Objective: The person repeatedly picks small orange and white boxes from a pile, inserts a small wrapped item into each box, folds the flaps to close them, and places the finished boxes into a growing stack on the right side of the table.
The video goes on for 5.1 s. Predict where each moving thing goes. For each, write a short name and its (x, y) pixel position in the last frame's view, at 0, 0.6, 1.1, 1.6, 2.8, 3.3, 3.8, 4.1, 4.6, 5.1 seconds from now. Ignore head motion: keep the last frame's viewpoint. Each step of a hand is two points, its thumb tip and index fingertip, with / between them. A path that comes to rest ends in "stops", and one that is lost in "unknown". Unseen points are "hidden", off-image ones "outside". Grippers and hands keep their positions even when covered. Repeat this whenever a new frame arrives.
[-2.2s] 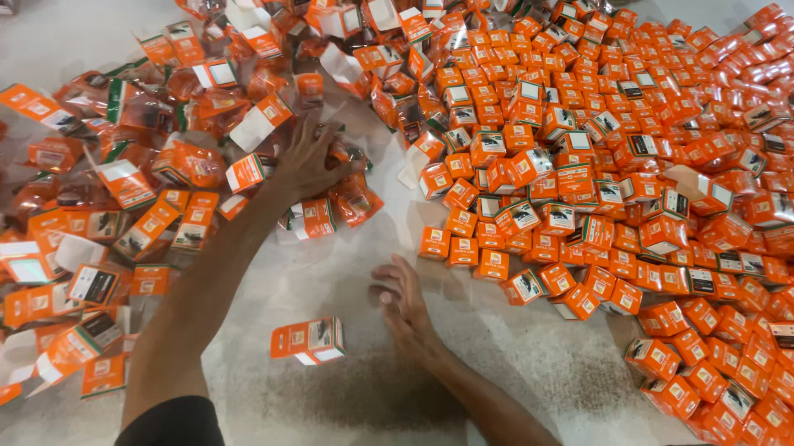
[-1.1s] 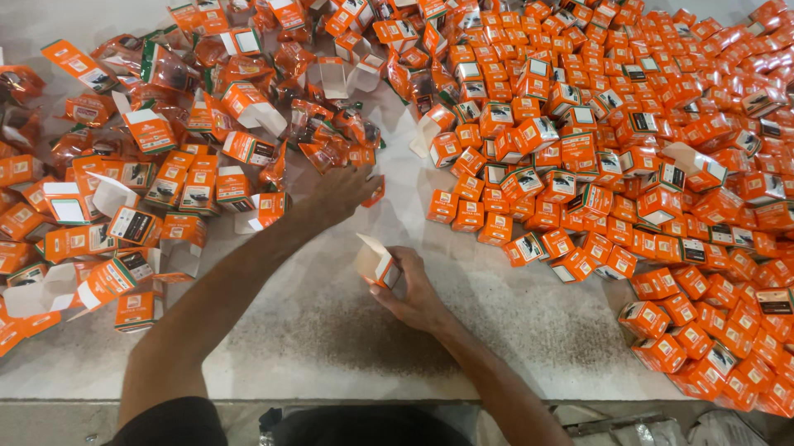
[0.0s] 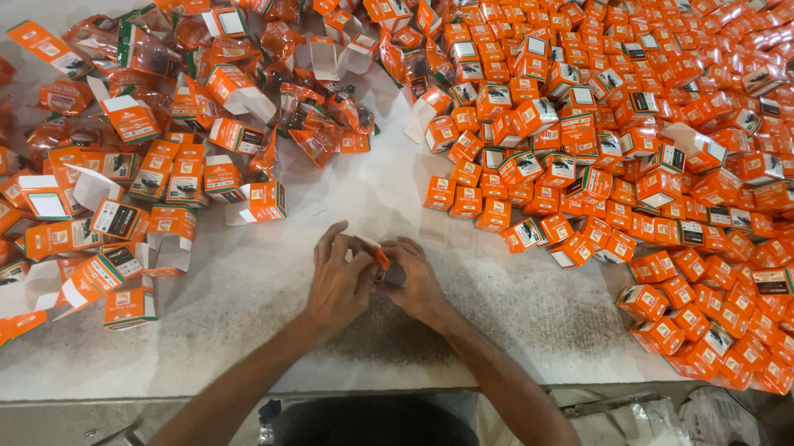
orange and white box: (383, 263) (363, 259) (361, 262) (367, 270) (436, 218) stops
orange and white box: (261, 203) (261, 203) (261, 203) (261, 203) (375, 267) (366, 261) (376, 272) (375, 271) (366, 267) (360, 266)
orange plastic-wrapped item: (380, 258) (362, 256) hidden hidden hidden hidden hidden hidden hidden hidden
orange plastic-wrapped item: (316, 140) (316, 140) (316, 140) (316, 140) (316, 140) (297, 173) (365, 272) (368, 279) (363, 265) hidden
left hand: (372, 270)/(374, 264) (361, 263)/(359, 242) (357, 254)/(365, 254) (367, 294)/(368, 261) (353, 288)/(357, 277) (288, 205)/(304, 175) (358, 293)/(352, 293) (358, 297)/(369, 263) (360, 262)/(358, 259) (347, 263)/(357, 260)
right hand: (372, 288)/(376, 255) (379, 281)/(372, 247) (377, 285)/(368, 253) (378, 288)/(391, 246) (366, 279)/(386, 220) (368, 282)/(373, 241) (379, 287)/(372, 253) (375, 292)/(373, 254) (380, 289)/(384, 244) (371, 286)/(367, 255)

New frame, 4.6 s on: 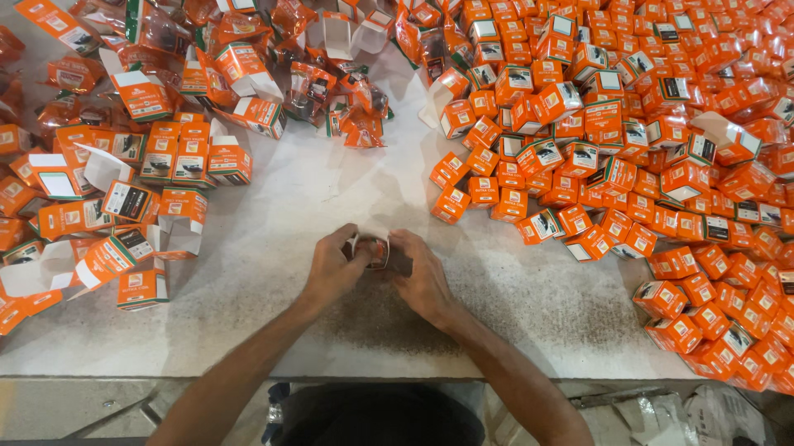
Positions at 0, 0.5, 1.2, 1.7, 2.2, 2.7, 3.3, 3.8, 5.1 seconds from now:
orange and white box: (377, 254) (371, 253) (381, 254) (386, 244) (504, 123) stops
orange and white box: (228, 159) (228, 159) (228, 159) (228, 159) (377, 235) (394, 231) (393, 248) (391, 247) (383, 242)
orange plastic-wrapped item: (361, 129) (361, 129) (361, 129) (361, 129) (361, 129) (363, 120) (376, 254) (385, 249) hidden
left hand: (371, 248)/(369, 245) (358, 249)/(367, 246) (372, 267)/(372, 255) (347, 255)/(349, 231) (357, 251)/(379, 228) (359, 152)/(366, 131) (374, 274)/(369, 261) (380, 249)/(382, 239) (380, 249)/(388, 230)
right hand: (390, 276)/(395, 231) (382, 273)/(379, 241) (383, 271)/(397, 248) (389, 256)/(389, 225) (387, 256)/(395, 209) (390, 251)/(404, 209) (384, 267)/(386, 230) (384, 268)/(386, 234) (389, 258)/(394, 236)

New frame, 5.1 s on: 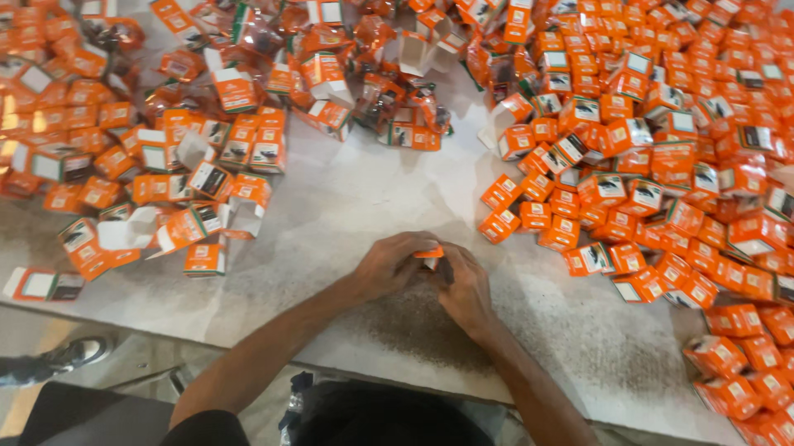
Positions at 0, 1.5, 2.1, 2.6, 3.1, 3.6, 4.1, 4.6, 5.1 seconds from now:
orange and white box: (428, 254) (572, 186) (572, 186) (572, 186) (572, 186) (572, 186) (572, 186) (572, 186) hidden
orange and white box: (328, 118) (433, 249) (424, 255) (431, 263) (421, 254) (413, 254) (418, 260) (423, 258) (548, 183)
orange plastic-wrapped item: (376, 104) (376, 104) (357, 154) (431, 266) (424, 253) (417, 255) hidden hidden hidden
left hand: (423, 260)/(434, 242) (414, 256)/(440, 222) (369, 158)/(357, 148) (416, 287)/(428, 257) (412, 251)/(397, 216) (389, 248)/(409, 244) (412, 280)/(416, 259) (412, 286)/(407, 272) (331, 89)/(289, 51)
right hand: (429, 270)/(438, 249) (446, 246)/(444, 217) (420, 276)/(429, 238) (416, 283)/(427, 246) (419, 278)/(435, 239) (423, 276)/(423, 244) (422, 274)/(435, 251) (419, 274)/(437, 248) (478, 224)/(534, 205)

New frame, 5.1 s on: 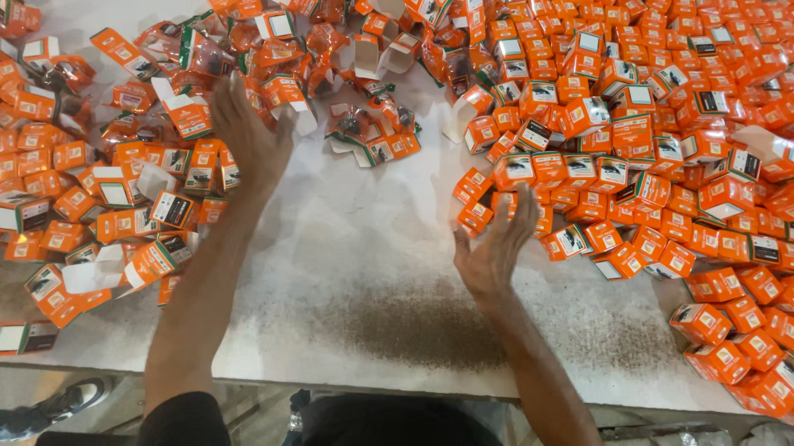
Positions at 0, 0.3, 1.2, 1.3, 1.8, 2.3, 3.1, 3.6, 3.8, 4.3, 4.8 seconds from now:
orange and white box: (288, 100) (302, 99) (406, 253) (410, 256) (407, 253) (396, 250) (399, 254) (408, 256) (407, 260) (533, 165) (550, 162)
orange and white box: (366, 57) (366, 57) (366, 57) (366, 57) (366, 57) (366, 57) (366, 57) (366, 57) (366, 57) (366, 57) (400, 111)
flattened orange and white box: (387, 149) (387, 149) (387, 149) (387, 149) (387, 149) (387, 149) (387, 149) (387, 149) (387, 149) (387, 149) (401, 175)
orange plastic-wrapped item: (351, 124) (351, 124) (352, 169) (382, 239) (403, 253) (394, 252) hidden hidden hidden hidden hidden
orange plastic-wrapped item: (393, 114) (393, 114) (393, 114) (393, 114) (393, 114) (393, 114) (393, 114) (393, 114) (393, 114) (393, 114) (397, 145)
left hand: (289, 102)/(239, 69) (318, 111)/(305, 86) (351, 182)/(352, 163) (372, 261)/(375, 253) (397, 264)/(404, 249) (399, 247)/(395, 236) (392, 251)/(400, 233) (394, 274)/(396, 259) (391, 285)/(388, 273) (375, 114)/(377, 99) (376, 112)/(378, 97)
right hand: (453, 220)/(503, 194) (424, 243)/(451, 211) (403, 278)/(413, 242) (404, 278)/(414, 243) (401, 277)/(408, 241) (400, 276)/(417, 236) (410, 275)/(405, 249) (410, 276)/(420, 255) (408, 277)/(415, 247) (467, 215)/(519, 195) (430, 239)/(451, 212)

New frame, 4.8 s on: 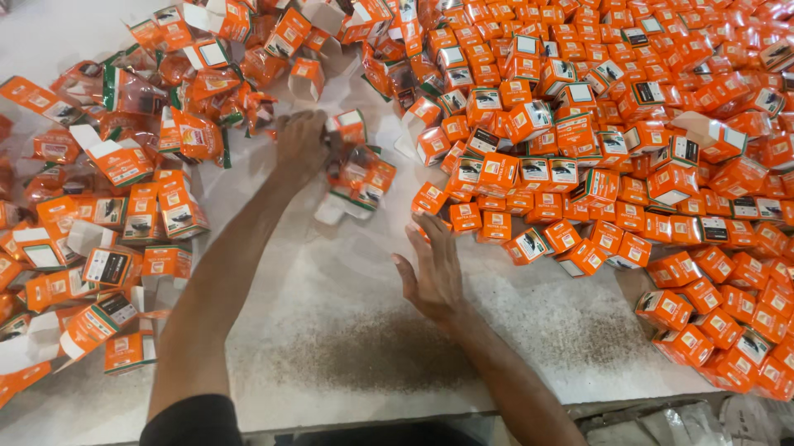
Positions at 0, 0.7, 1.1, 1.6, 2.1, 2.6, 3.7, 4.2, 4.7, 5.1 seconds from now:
orange and white box: (346, 129) (351, 278) (372, 274) (372, 284) (368, 279) (357, 281) (366, 283) (369, 286) hidden hidden
flattened orange and white box: (357, 192) (375, 213) stops
orange plastic-wrapped item: (351, 161) (359, 187) (329, 264) (366, 290) (370, 278) (358, 279) hidden hidden hidden hidden
left hand: (326, 129)/(326, 115) (360, 196)/(367, 172) (324, 270)/(311, 272) (358, 300)/(368, 275) (374, 272)/(364, 268) (344, 277)/(361, 269) (357, 298)/(363, 280) (362, 307)/(355, 296) (418, 202)/(413, 176) (435, 176)/(435, 143)
right hand: (394, 254)/(410, 226) (362, 298)/(363, 259) (370, 296)/(381, 258) (377, 298)/(380, 263) (371, 299)/(378, 264) (376, 297)/(369, 267) (377, 297)/(389, 268) (376, 296)/(377, 261) (431, 245)/(440, 206) (451, 225)/(454, 183)

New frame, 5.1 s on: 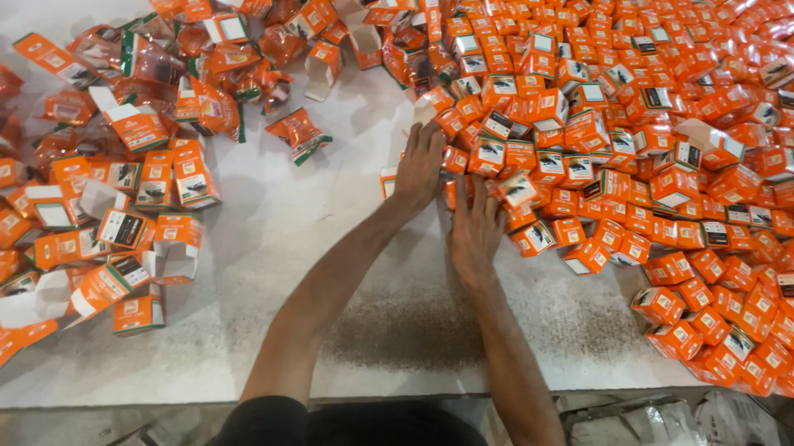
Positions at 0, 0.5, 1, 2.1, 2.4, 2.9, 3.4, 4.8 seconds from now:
orange and white box: (323, 68) (323, 68) (377, 153) (386, 265) (386, 265) (374, 254) (371, 258) (439, 194)
orange plastic-wrapped item: (298, 134) (298, 134) (298, 134) (374, 273) (380, 268) (373, 258) (368, 260) hidden
left hand: (442, 168)/(445, 135) (331, 73)/(294, 20) (361, 163)/(380, 139) (384, 295)/(370, 285) (378, 281)/(379, 252) (374, 254)/(356, 230) (351, 258)/(368, 252) (318, 167)/(297, 129)
right hand: (455, 217)/(461, 175) (401, 234)/(432, 197) (397, 243)/(436, 197) (392, 282)/(386, 247) (387, 282)/(384, 246) (393, 282)/(395, 236) (394, 279)/(379, 247) (416, 222)/(444, 194)

